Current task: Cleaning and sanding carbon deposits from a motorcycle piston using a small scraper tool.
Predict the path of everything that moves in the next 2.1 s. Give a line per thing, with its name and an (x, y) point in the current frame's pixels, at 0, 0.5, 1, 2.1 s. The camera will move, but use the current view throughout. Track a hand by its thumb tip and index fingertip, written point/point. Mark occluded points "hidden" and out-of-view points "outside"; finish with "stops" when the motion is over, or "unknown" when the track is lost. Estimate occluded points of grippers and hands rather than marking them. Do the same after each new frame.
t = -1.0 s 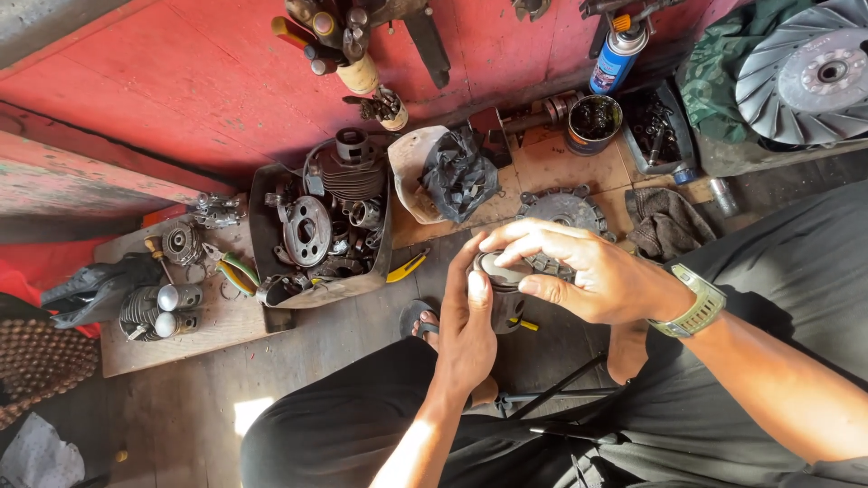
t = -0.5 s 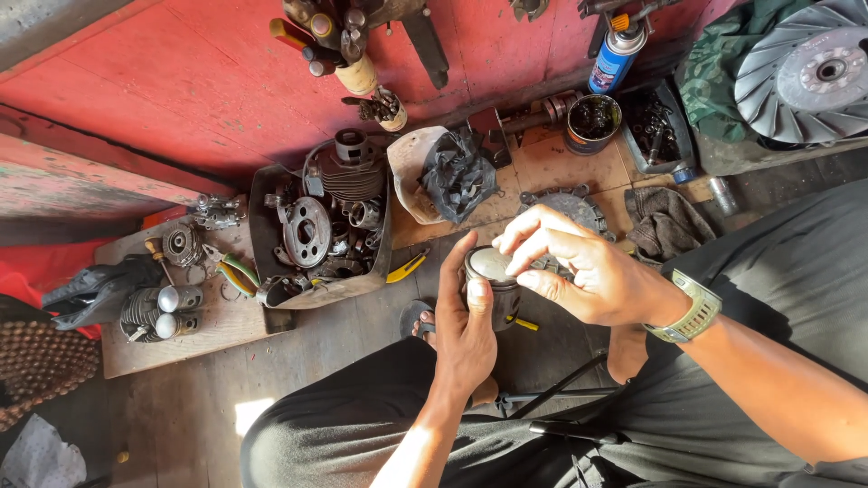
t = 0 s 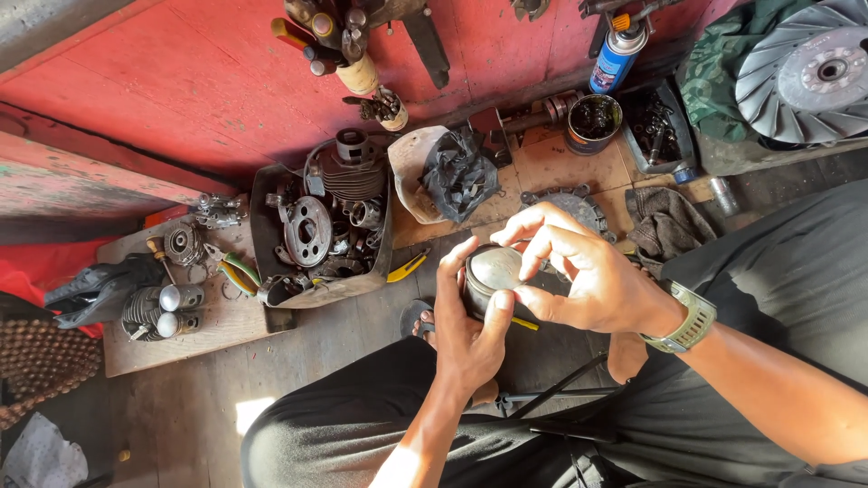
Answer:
left hand: (502, 288)/(469, 236) (505, 297)/(463, 244) (504, 300)/(466, 255) (503, 310)/(462, 262)
right hand: (518, 295)/(528, 279) (516, 295)/(529, 279) (522, 300)/(542, 288) (517, 305)/(503, 260)

